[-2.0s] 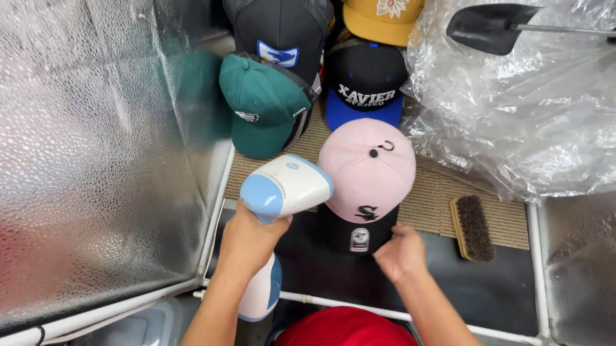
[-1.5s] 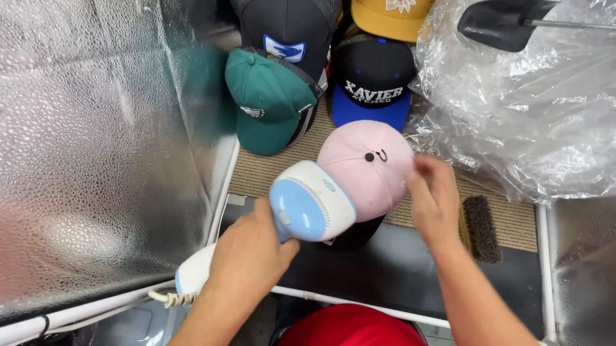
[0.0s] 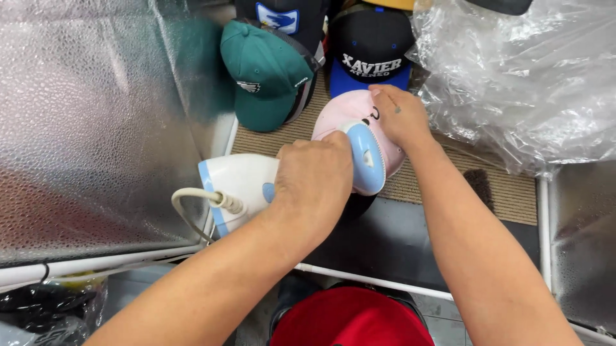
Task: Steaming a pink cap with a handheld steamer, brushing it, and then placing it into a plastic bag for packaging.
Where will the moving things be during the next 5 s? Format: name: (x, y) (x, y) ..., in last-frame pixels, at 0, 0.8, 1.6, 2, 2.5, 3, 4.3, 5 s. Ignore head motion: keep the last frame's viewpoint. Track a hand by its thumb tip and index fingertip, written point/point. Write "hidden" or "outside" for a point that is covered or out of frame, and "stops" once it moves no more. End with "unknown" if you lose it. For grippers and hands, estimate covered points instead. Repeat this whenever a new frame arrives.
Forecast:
pink cap with black brim: (356, 144) (360, 152) (362, 150) (362, 150) (367, 154) (353, 145) (349, 146) (349, 133)
white and blue handheld steamer: (294, 180) (292, 223) (296, 214) (292, 212) (286, 169) (299, 206) (338, 234) (321, 210)
left hand: (324, 167)/(322, 154) (304, 201)/(291, 200) (306, 188)/(302, 194) (304, 188)/(301, 195) (320, 159)/(308, 143) (325, 207)/(321, 168) (344, 231)/(352, 212) (344, 221)/(322, 185)

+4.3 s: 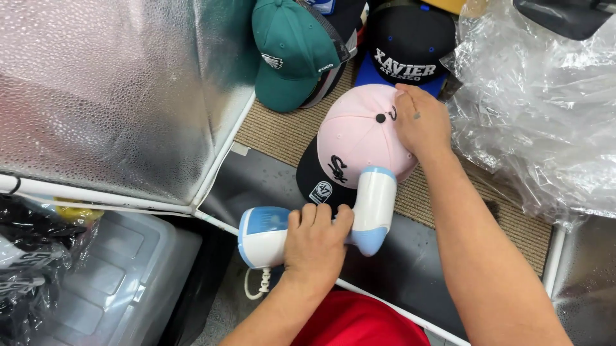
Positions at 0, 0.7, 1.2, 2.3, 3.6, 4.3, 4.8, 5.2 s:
pink cap with black brim: (359, 144) (363, 131) (366, 160) (372, 155) (365, 153) (366, 154) (366, 154) (363, 163)
white and blue handheld steamer: (322, 229) (309, 199) (302, 139) (291, 143) (257, 136) (239, 92) stops
wooden bristle brush: (489, 213) (489, 213) (489, 213) (489, 213) (489, 213) (479, 226) (460, 240) (471, 187)
left hand: (330, 227)/(341, 209) (330, 216)/(316, 174) (333, 140)/(317, 122) (321, 139)/(311, 125) (287, 139)/(272, 122) (272, 105)/(254, 90) (291, 178)/(271, 164) (303, 176)/(298, 161)
right hand: (404, 94)/(396, 89) (402, 93)/(395, 88) (403, 96)/(394, 90) (406, 90)/(399, 88) (404, 90)/(395, 88) (449, 196)/(474, 188) (449, 224)/(496, 200) (499, 207)/(520, 215)

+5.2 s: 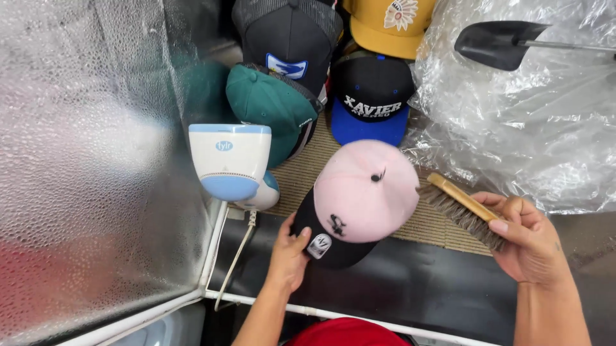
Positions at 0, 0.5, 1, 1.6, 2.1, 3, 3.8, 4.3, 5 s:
pink cap with black brim: (360, 202) (354, 214) (356, 214) (353, 213) (355, 211) stops
wooden bristle brush: (466, 211) (393, 186) (413, 164) (397, 159) (404, 147) (375, 139) (381, 177) (381, 168) (407, 145)
left hand: (308, 229)/(296, 212) (296, 219)/(288, 204) (298, 217)/(291, 202) (295, 217)/(287, 202) (294, 219)/(272, 206) (397, 234)/(400, 220) (395, 236)/(404, 220) (400, 235)/(404, 221) (399, 241)/(405, 224)
right hand: (494, 225)/(513, 229) (412, 206)/(398, 193) (431, 188)/(417, 177) (417, 179)/(406, 170) (420, 170)/(408, 161) (392, 163)/(375, 148) (401, 193)/(385, 191) (391, 196)/(385, 179) (413, 165)/(416, 150)

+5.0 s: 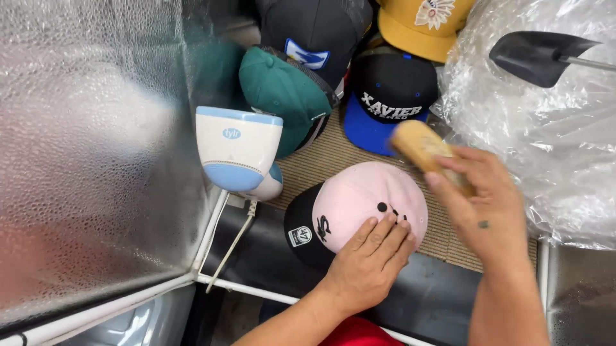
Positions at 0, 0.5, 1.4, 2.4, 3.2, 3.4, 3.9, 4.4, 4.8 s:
wooden bristle brush: (429, 157) (433, 133) (381, 167) (398, 132) (404, 130) (418, 135) (408, 146) stops
left hand: (405, 257)/(414, 239) (396, 255)/(413, 236) (396, 255)/(414, 236) (372, 197)/(373, 191) (336, 153)/(331, 157) (338, 174)/(337, 172) (386, 191)/(381, 194) (331, 159)/(329, 173) (376, 192)/(369, 194)
right hand: (432, 179)/(437, 162) (430, 146)/(435, 135) (391, 187)/(383, 173) (402, 143)/(410, 134) (410, 144)/(417, 132) (426, 152)/(435, 137) (418, 156)/(425, 145) stops

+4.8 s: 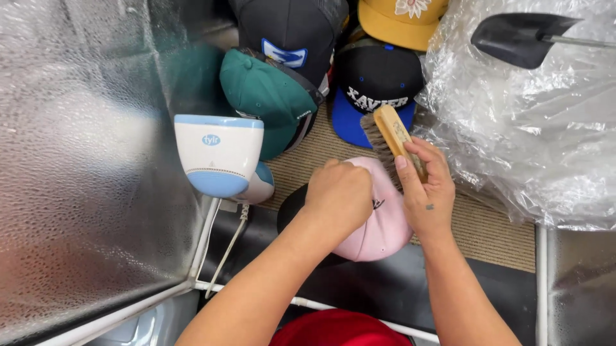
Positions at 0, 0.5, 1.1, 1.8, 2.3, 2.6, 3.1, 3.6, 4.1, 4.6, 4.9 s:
wooden bristle brush: (393, 144) (393, 145) (391, 147) (391, 146) (390, 147) (390, 147) (391, 146) (390, 147) (391, 146) (406, 123) (361, 162)
left hand: (364, 191)/(358, 194) (363, 188)/(356, 185) (351, 189)/(352, 184) (355, 199)/(359, 193) (357, 202)/(362, 199) (359, 202)/(362, 202) (331, 192)/(336, 191) (365, 195)/(365, 198) (326, 173)/(325, 173) (270, 224)/(271, 213) (286, 220)/(272, 210)
right hand: (401, 156)/(408, 144) (402, 158)/(409, 145) (400, 160)/(408, 146) (398, 158)/(405, 146) (399, 159)/(406, 145) (399, 159)/(405, 145) (401, 158)/(406, 145) (399, 159)/(405, 146) (402, 158)/(407, 145) (408, 144)/(410, 128) (377, 181)/(369, 171)

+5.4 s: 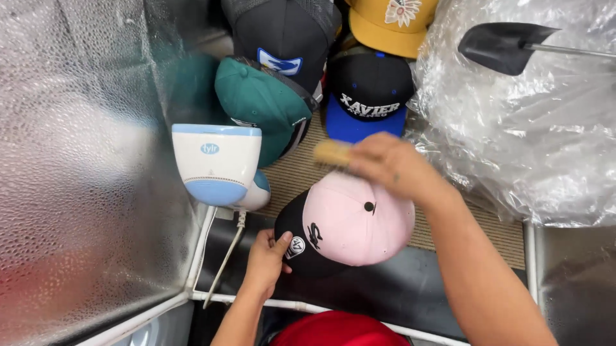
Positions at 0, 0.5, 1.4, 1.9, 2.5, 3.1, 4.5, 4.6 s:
pink cap with black brim: (348, 220) (345, 221) (347, 214) (353, 212) (355, 213) (356, 214) (356, 210) (356, 205)
wooden bristle brush: (346, 157) (391, 163) (400, 228) (434, 212) (422, 232) (404, 150) (385, 226) (350, 252)
left hand: (289, 233)/(283, 234) (289, 242)/(286, 248) (313, 257)/(314, 262) (319, 261)/(319, 272) (319, 262)/(315, 276) (322, 264)/(320, 279) (325, 264)/(329, 275) (324, 264)/(322, 277)
right hand: (351, 164)/(346, 154) (397, 165)/(389, 159) (406, 255)/(417, 227) (423, 233)/(438, 215) (428, 242)/(435, 228) (406, 165)/(412, 146) (386, 249)/(388, 235) (354, 258)/(379, 279)

